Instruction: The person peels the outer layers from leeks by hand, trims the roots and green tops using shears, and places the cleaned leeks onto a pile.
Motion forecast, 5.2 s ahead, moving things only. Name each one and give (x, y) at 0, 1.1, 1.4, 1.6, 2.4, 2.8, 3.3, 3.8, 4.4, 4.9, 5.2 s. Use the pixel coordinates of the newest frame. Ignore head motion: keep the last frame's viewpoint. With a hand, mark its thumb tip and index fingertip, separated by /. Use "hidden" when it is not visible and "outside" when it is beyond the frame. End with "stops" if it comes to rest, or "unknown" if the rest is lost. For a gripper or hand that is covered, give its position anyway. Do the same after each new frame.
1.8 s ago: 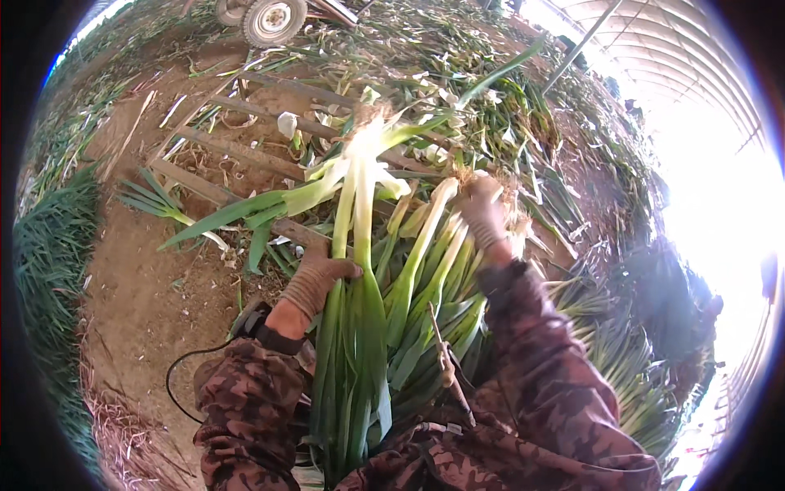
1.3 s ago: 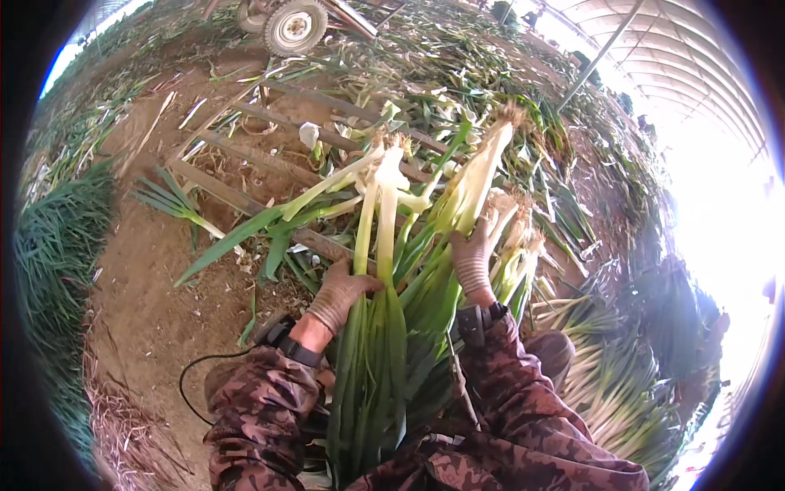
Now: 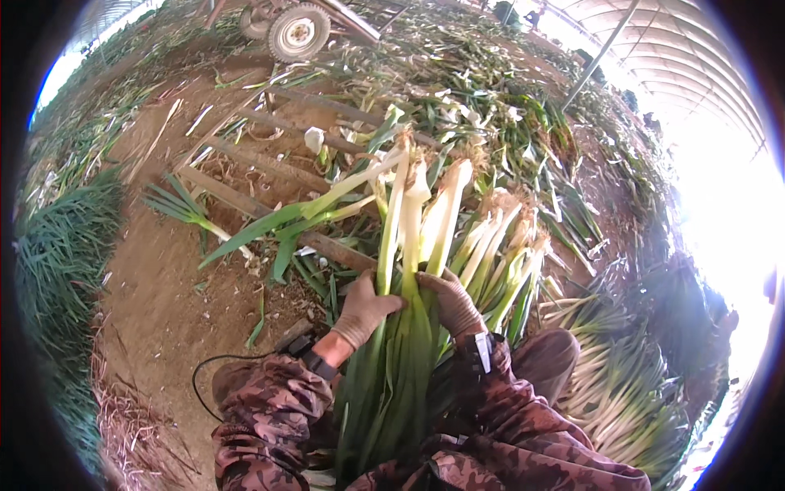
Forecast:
bunch of three leeks: (402, 295) (397, 299) (408, 291) (421, 270) (525, 303) (524, 328) (556, 357) (533, 379) (540, 379) (543, 387) (540, 386)
clump of leek skins and leaves: hidden hidden hidden hidden (378, 204) (389, 252) (325, 186) (408, 305) (307, 210) (354, 255) (444, 62)
left hand: (400, 299)/(389, 278) (405, 310)/(395, 280) (428, 325)/(404, 283) (416, 299)/(391, 259) (371, 109)/(365, 117) (394, 201)/(380, 187) (348, 162)/(343, 156) (427, 263)/(430, 239) (328, 216)/(311, 193) (343, 270)/(334, 267) (428, 61)/(446, 39)
right hand: (420, 274)/(414, 267) (427, 269)/(424, 267) (392, 266)/(405, 247) (411, 252)/(421, 221) (523, 325)/(544, 251) (519, 348)/(541, 286) (549, 387)/(549, 350) (522, 408)/(511, 365) (535, 398)/(529, 367) (539, 403)/(531, 376) (532, 403)/(523, 380)

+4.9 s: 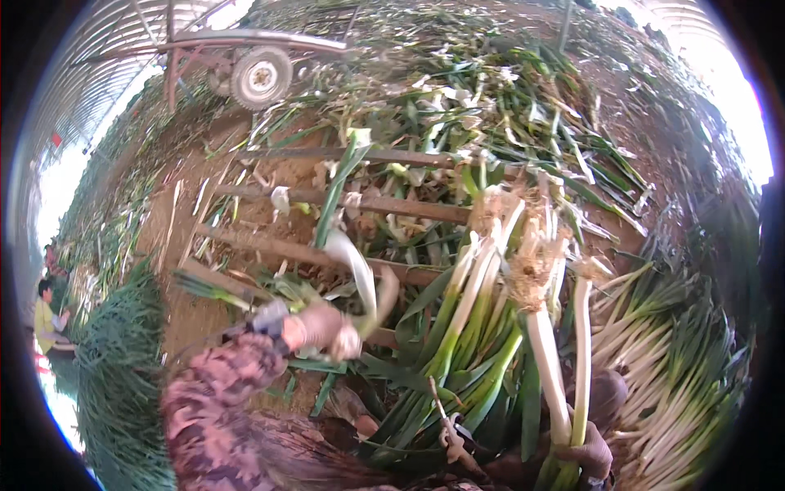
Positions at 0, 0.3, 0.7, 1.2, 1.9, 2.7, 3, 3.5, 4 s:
bunch of three leeks: (567, 430) (564, 428) (552, 404) (513, 418) (413, 355) (435, 363) (709, 366) hidden hidden
clump of leek skins and leaves: (350, 307) (343, 75) (419, 86) hidden hidden hidden hidden hidden hidden
left hand: (339, 327)/(334, 323) (324, 86)/(328, 49) (477, 368)/(504, 354) (232, 229)/(225, 209) (416, 421)/(433, 404) (406, 321)/(434, 319) (711, 418)/(732, 363) (316, 352)/(309, 335) (442, 328)/(429, 311)
right hand: (556, 453)/(557, 414) (547, 453)/(547, 419) (537, 435)/(533, 398) (521, 448)/(511, 401) (411, 342)/(390, 308) (466, 450)/(490, 410) (665, 452)/(671, 450) unknown

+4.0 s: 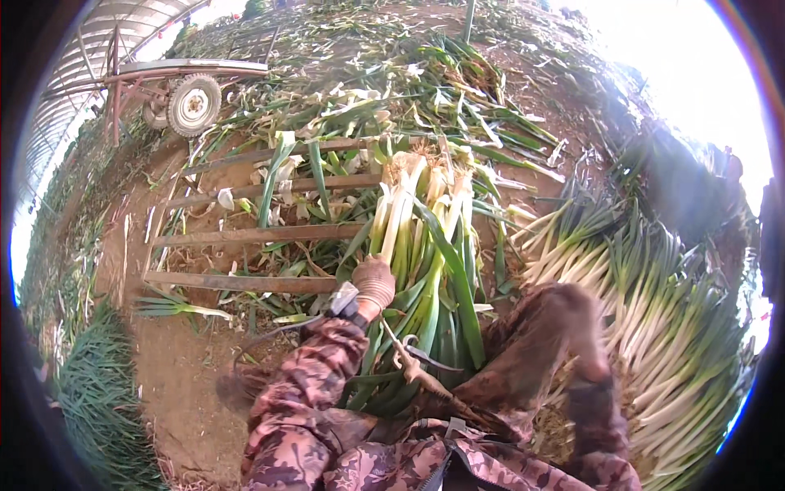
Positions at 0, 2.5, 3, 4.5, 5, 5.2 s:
pair of leeks: (386, 252) (362, 271) (371, 282) (371, 192) (223, 36) (326, 106)
leek skins with long green leaves: hidden (228, 202) (303, 240) hidden hidden hidden
left hand: (391, 275)/(377, 262) (197, 134)/(194, 135) (259, 204)/(258, 196) (376, 198)/(369, 191) outside (359, 100)/(357, 93)
right hand: (553, 299)/(551, 291) (364, 288)/(369, 237) (368, 311)/(354, 249) (355, 237)/(378, 198) (354, 211)/(402, 108) (411, 229)/(425, 156)

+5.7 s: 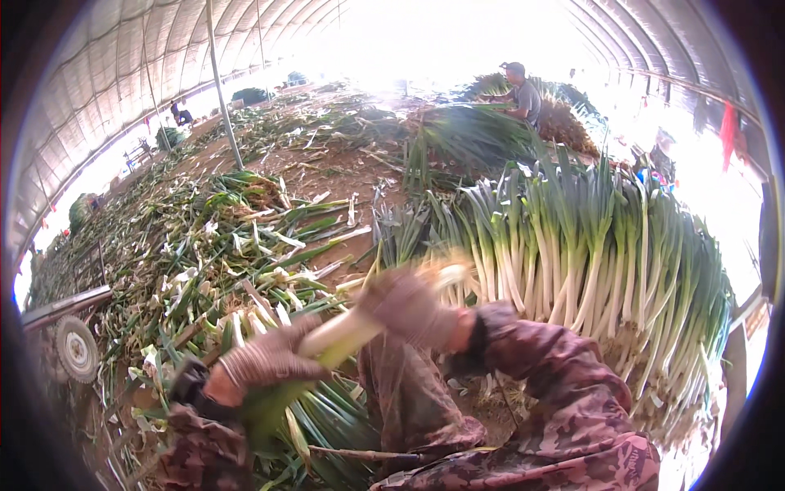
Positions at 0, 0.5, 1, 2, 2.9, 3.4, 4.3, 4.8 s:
pair of leeks: (325, 347) (643, 273) hidden hidden hidden hidden hidden hidden
bunch of thick leeks: hidden (274, 383) (274, 383) (247, 408) (230, 437) (248, 425) (237, 429) (241, 435)
left hand: (339, 377)/(334, 335) (265, 435)/(251, 422) (189, 442)/(187, 439) (266, 415)/(257, 409) (234, 425)/(238, 426) (239, 427)/(242, 428) (253, 435)/(246, 429) (255, 438)/(252, 438)
right hand: (374, 308)/(359, 297) (644, 303)/(656, 294) (580, 244)/(589, 233) (247, 407)/(258, 407) (299, 381)/(307, 370) (279, 413)/(279, 389) (234, 399)/(236, 408) (247, 408)/(255, 406)

